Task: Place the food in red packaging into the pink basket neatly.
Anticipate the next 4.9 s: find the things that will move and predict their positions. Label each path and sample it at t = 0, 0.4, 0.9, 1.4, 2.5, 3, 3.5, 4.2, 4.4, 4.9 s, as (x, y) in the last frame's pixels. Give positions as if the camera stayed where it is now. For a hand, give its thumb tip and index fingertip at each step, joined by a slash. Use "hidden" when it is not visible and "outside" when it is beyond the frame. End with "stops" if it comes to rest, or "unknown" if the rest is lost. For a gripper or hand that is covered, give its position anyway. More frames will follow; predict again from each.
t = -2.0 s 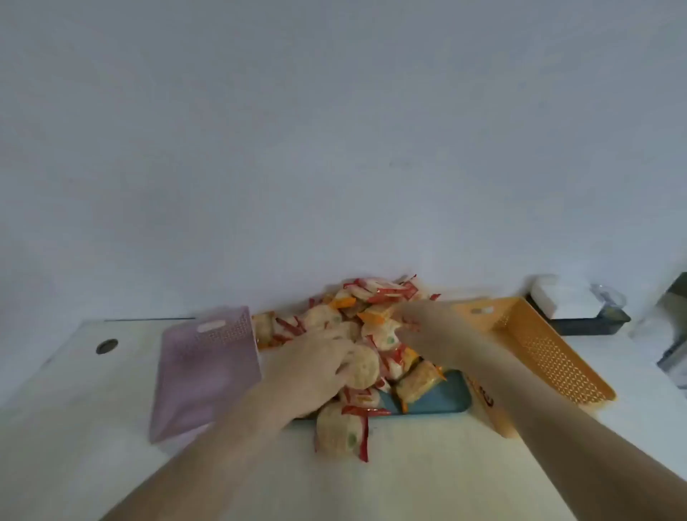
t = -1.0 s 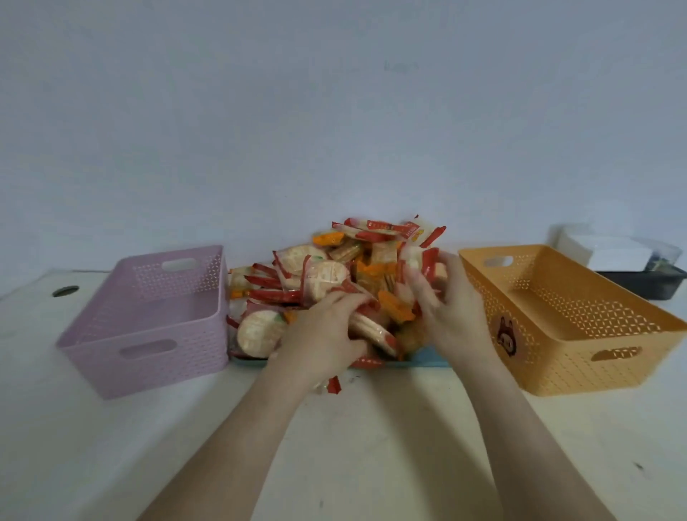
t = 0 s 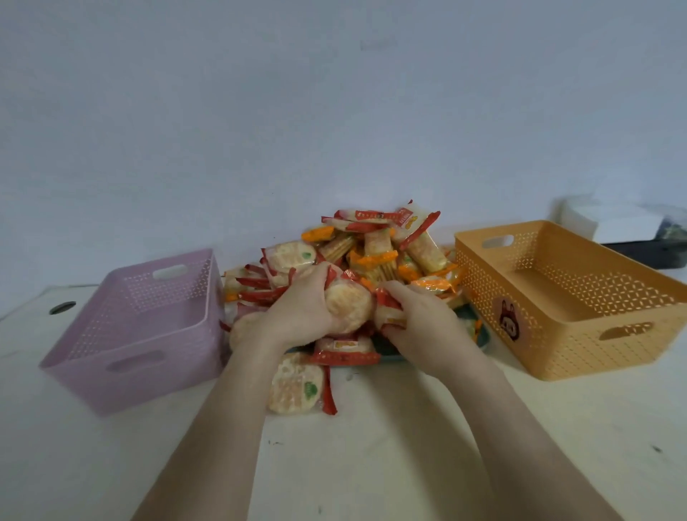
red-edged round rice cracker packet: (298, 385) (298, 385) (298, 385) (298, 385) (298, 385) (315, 376) (340, 313) hidden hidden hidden
red-edged round rice cracker packet: (347, 302) (323, 256) (346, 310) (340, 267) hidden hidden hidden hidden hidden hidden
red-edged round rice cracker packet: (389, 309) (433, 303) (392, 332) (374, 303) hidden hidden hidden hidden hidden hidden
red-edged round rice cracker packet: (346, 350) (346, 350) (328, 357) (336, 325) hidden hidden hidden hidden hidden hidden
red-edged round rice cracker packet: (245, 329) (245, 329) (245, 329) (245, 329) (245, 329) (245, 329) (266, 338) (162, 304) hidden hidden
left hand: (355, 324)/(345, 277) (336, 275)/(315, 232) (356, 318)/(337, 320) (355, 280)/(336, 253) (187, 339)/(192, 333) (291, 346)/(277, 289) (272, 355)/(280, 316) (155, 311)/(155, 275) (194, 351)/(206, 309) (251, 320)/(257, 296)
right hand: (385, 321)/(374, 283) (427, 287)/(432, 282) (370, 305)/(395, 297) (354, 280)/(370, 265) (215, 379)/(227, 334) (308, 386)/(316, 349) (342, 302)/(337, 312) (229, 323)/(230, 317) (282, 355)/(283, 333) (293, 304)/(291, 260)

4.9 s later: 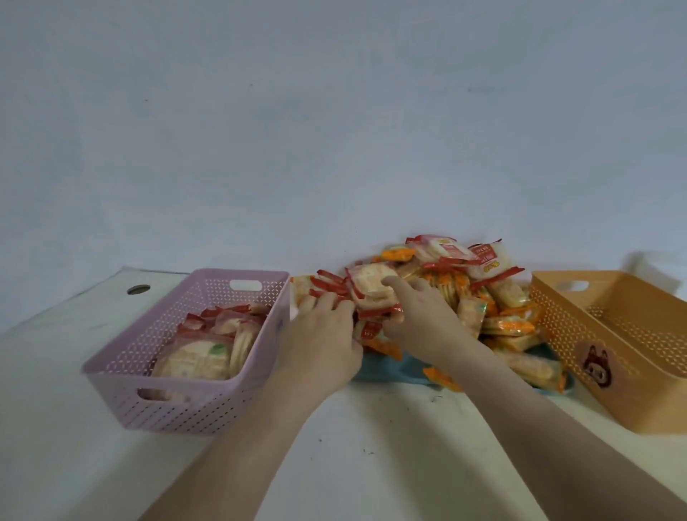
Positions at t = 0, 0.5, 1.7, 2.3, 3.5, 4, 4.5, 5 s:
pink perforated basket: (199, 346) (199, 346) (195, 349) (406, 400) (438, 401) stops
red-edged round rice cracker packet: (374, 281) (368, 281) (236, 296) (433, 335) hidden hidden hidden hidden
red-edged round rice cracker packet: hidden hidden (160, 274) (352, 327) stops
left hand: (353, 329)/(354, 307) (348, 297)/(348, 285) (123, 347)/(144, 299) (362, 388)/(359, 376) (386, 371)/(372, 332) (382, 392)/(393, 382) (360, 391)/(364, 393) (392, 386)/(382, 380)
right hand: (386, 320)/(383, 277) (370, 308)/(373, 267) (261, 326)/(262, 292) (483, 369)/(482, 317) (481, 380)/(427, 370) (441, 360)/(435, 354) (432, 398)/(429, 400) (445, 367)/(427, 317)

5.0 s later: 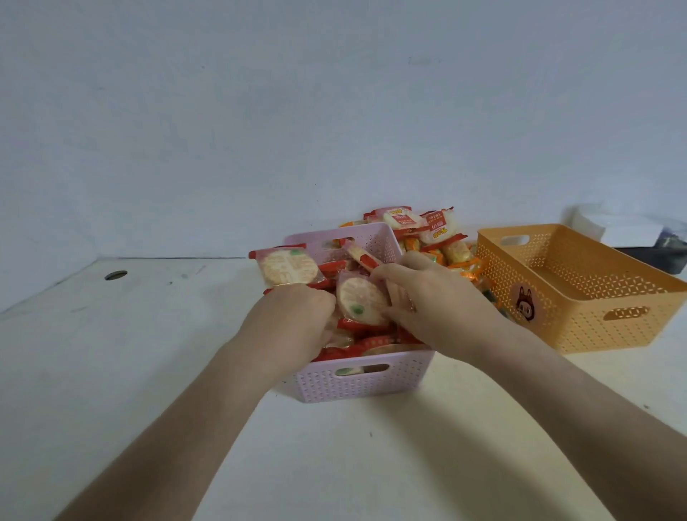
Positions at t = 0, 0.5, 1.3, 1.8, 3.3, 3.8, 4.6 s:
left hand: (339, 327)/(331, 324) (346, 303)/(352, 307) (332, 320)/(317, 301) (299, 322)/(316, 320) (366, 346)/(350, 333) (344, 332)/(357, 311) (343, 299)/(341, 293)
right hand: (380, 306)/(365, 266) (392, 307)/(377, 285) (360, 296)/(362, 279) (348, 289)/(365, 285) (391, 309)/(353, 288) (396, 304)/(366, 295) (373, 314)/(388, 333)

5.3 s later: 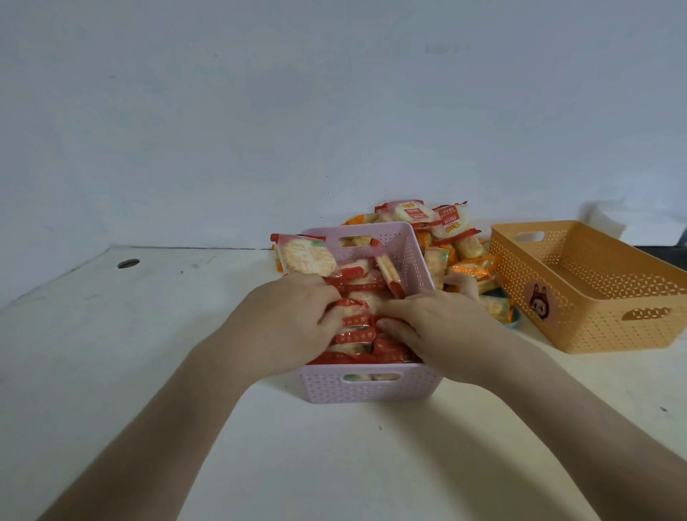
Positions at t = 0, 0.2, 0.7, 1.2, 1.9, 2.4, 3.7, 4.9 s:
red-edged round rice cracker packet: (307, 257) (307, 257) (307, 257) (313, 267) (409, 299) hidden hidden hidden
left hand: (350, 301)/(343, 304) (382, 326)/(367, 303) (377, 325)/(357, 336) (381, 334)/(374, 331) (386, 341)/(416, 343) (363, 314)/(385, 334) (344, 303)/(352, 296) (394, 350)/(392, 303)
right hand: (380, 308)/(375, 314) (379, 315)/(385, 330) (387, 336)/(389, 345) (323, 296)/(319, 243) (390, 313)/(383, 292) (386, 318)/(369, 314) (394, 293)/(386, 288) (430, 363)/(430, 352)

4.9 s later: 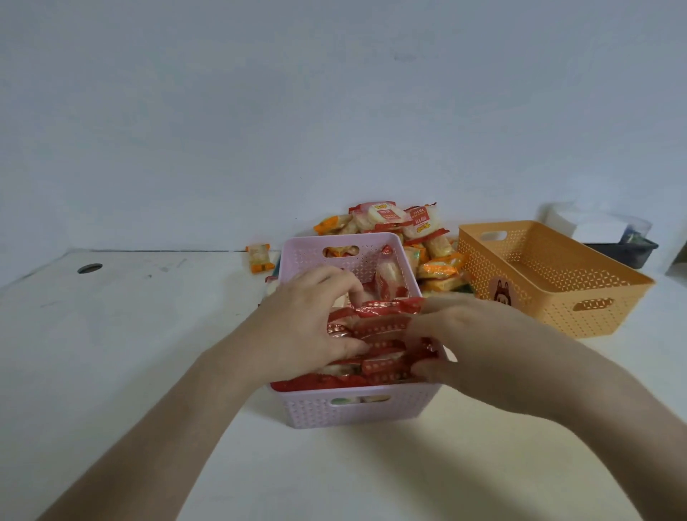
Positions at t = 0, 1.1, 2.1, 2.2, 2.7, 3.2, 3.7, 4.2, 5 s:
pink perforated basket: (352, 334) (352, 334) (352, 334) (352, 334) (352, 334) (352, 334) (376, 345) (405, 386) (405, 386)
left hand: (370, 347)/(367, 302) (333, 263)/(339, 262) (305, 284)/(333, 293) (310, 245)/(328, 248) (337, 286)/(344, 294) (326, 275)/(338, 271) (303, 284)/(305, 240) (322, 266)/(329, 253) (309, 252)/(313, 259)
right hand: (403, 357)/(404, 347) (362, 266)/(358, 264) (333, 295)/(313, 298) (333, 292)/(312, 289) (389, 271)/(373, 247) (357, 267)/(339, 250) (342, 292)/(327, 285) (376, 280)/(371, 277) (393, 235)/(385, 201)

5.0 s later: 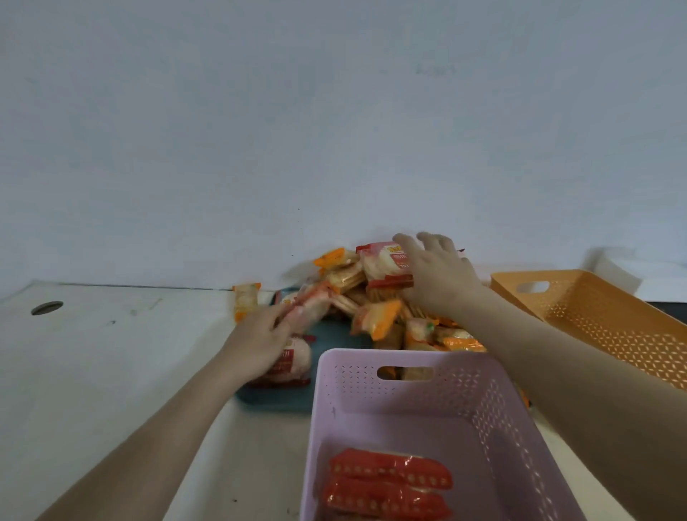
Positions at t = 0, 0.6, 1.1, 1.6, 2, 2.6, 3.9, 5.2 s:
red-edged round rice cracker packet: (306, 307) (368, 364) (387, 463) (366, 452) (366, 452) (366, 452) (366, 452) hidden
red-edged round rice cracker packet: (386, 263) (410, 276) (408, 409) (379, 426) (367, 424) (367, 424) (367, 424) hidden
red-edged round rice cracker packet: (459, 287) (459, 287) (459, 287) (459, 287) (459, 287) (423, 273) (445, 387) (484, 455)
red-edged round rice cracker packet: hidden hidden (385, 271) (385, 271) (385, 271) (385, 271) (420, 314) hidden
red-edged round rice cracker packet: (287, 362) (287, 362) (287, 362) (287, 362) (296, 364) (317, 311) (340, 304) (450, 392)
left hand: (301, 306)/(306, 313) (360, 342)/(371, 325) (377, 443)/(394, 452) (355, 406)/(352, 349) (294, 341)/(306, 336) (309, 294)/(322, 305) (373, 323)/(364, 278) (492, 399)/(470, 411)
right hand: (408, 286)/(398, 242) (430, 293)/(419, 278) (395, 401)/(425, 410) (350, 404)/(380, 434) (353, 335)/(383, 369) (435, 278)/(423, 264) (446, 356)/(407, 282) (472, 435)/(458, 312)

